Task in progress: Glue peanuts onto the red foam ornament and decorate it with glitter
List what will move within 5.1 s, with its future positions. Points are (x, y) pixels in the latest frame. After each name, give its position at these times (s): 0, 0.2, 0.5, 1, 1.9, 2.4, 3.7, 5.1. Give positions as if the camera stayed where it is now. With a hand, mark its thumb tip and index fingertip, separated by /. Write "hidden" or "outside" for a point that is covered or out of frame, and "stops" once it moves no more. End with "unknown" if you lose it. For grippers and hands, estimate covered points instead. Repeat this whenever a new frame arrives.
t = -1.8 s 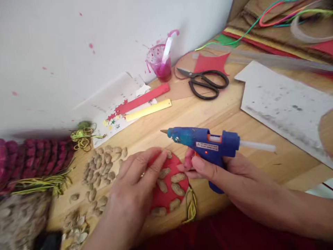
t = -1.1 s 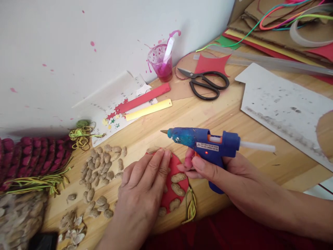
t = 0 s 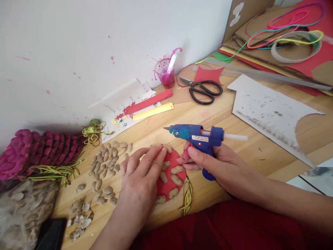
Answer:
blue hot glue gun: (199, 138) (199, 138) (199, 137) (214, 148) (208, 150) (207, 149) (208, 150) (231, 156)
left hand: (156, 165)/(166, 149) (162, 167)/(170, 150) (162, 166)/(170, 150) (160, 164)/(169, 148) (160, 163)/(170, 148) (160, 162)/(168, 147) (163, 165)/(169, 148) (158, 163)/(165, 145)
right hand: (188, 150)/(181, 153) (186, 148)/(177, 142) (185, 149)/(177, 144) (203, 157)/(204, 174) (199, 159)/(203, 174) (197, 158)/(203, 175) (199, 159)/(206, 179) (222, 170)/(212, 179)

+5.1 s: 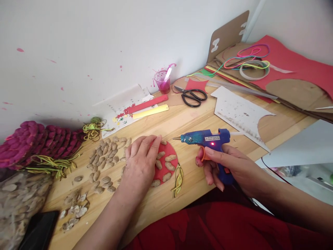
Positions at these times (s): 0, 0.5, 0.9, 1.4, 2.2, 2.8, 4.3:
blue hot glue gun: (210, 140) (210, 140) (209, 140) (215, 142) (192, 138) (190, 140) (201, 135)
left hand: (154, 153)/(161, 137) (158, 154)/(166, 142) (159, 153)/(166, 142) (164, 156)/(167, 144) (162, 156)/(164, 149) (161, 156)/(163, 151) (155, 153)/(166, 142)
right hand: (203, 149)/(198, 160) (202, 150)/(197, 161) (200, 150)/(197, 160) (204, 151)/(200, 154) (180, 148)/(183, 151) (178, 151)/(182, 151) (189, 144)/(186, 150)

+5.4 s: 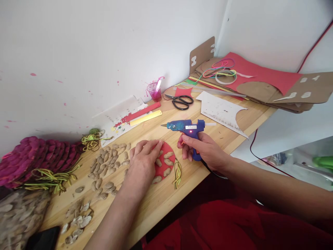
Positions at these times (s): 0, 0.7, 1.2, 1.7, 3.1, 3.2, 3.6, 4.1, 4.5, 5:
blue hot glue gun: (190, 128) (189, 128) (189, 127) (189, 128) (183, 127) (178, 121) (167, 107) (170, 107) (169, 107) (166, 109)
right hand: (181, 136)/(181, 145) (180, 136)/(180, 144) (180, 137)/(180, 145) (180, 137)/(181, 145) (175, 137)/(177, 140) (171, 130)/(174, 134) (159, 116)/(162, 117) (163, 115)/(165, 118) (164, 115)/(165, 119) (162, 116)/(163, 121)

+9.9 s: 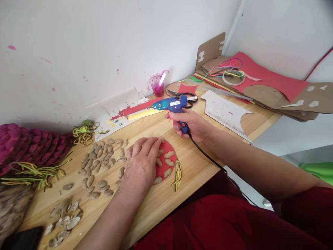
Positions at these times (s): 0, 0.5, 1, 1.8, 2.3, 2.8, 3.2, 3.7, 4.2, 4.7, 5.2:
blue hot glue gun: (174, 104) (171, 106) (161, 122) (162, 122) (162, 122) (162, 122) (162, 122) (161, 123) stops
left hand: (156, 152)/(161, 140) (145, 150)/(153, 139) (109, 153)/(109, 156) (103, 160)/(109, 159) (95, 157)/(97, 161) (106, 159)/(109, 164) (116, 162)/(120, 158) (112, 158)/(114, 160) (117, 159)/(118, 161) (147, 177)/(143, 174) (110, 160)/(111, 164)
right hand: (167, 114)/(169, 117) (162, 116)/(165, 120) (156, 132)/(160, 137) (154, 134)/(159, 137) (154, 134)/(157, 137) (156, 133)/(157, 136) (155, 134)/(157, 139) (154, 135)/(159, 138) (156, 133)/(160, 137) (155, 133)/(157, 134) (154, 134)/(160, 134)

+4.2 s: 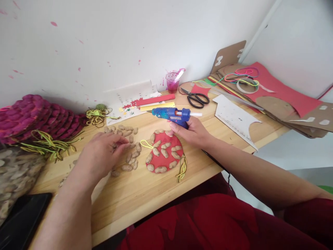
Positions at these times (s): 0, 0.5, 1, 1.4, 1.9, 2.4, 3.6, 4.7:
left hand: (127, 144)/(127, 146) (154, 165)/(150, 162) (123, 143)/(122, 147) (123, 154)/(124, 156) (121, 155)/(125, 155) (140, 149)/(140, 151) (167, 138)/(168, 137) (176, 138)/(179, 137)
right hand: (169, 124)/(171, 130) (169, 124)/(169, 126) (168, 125)/(172, 127) (166, 125)/(171, 125) (167, 124)/(170, 124) (171, 121)/(171, 122) (171, 116)/(172, 120) (173, 116)/(175, 124)

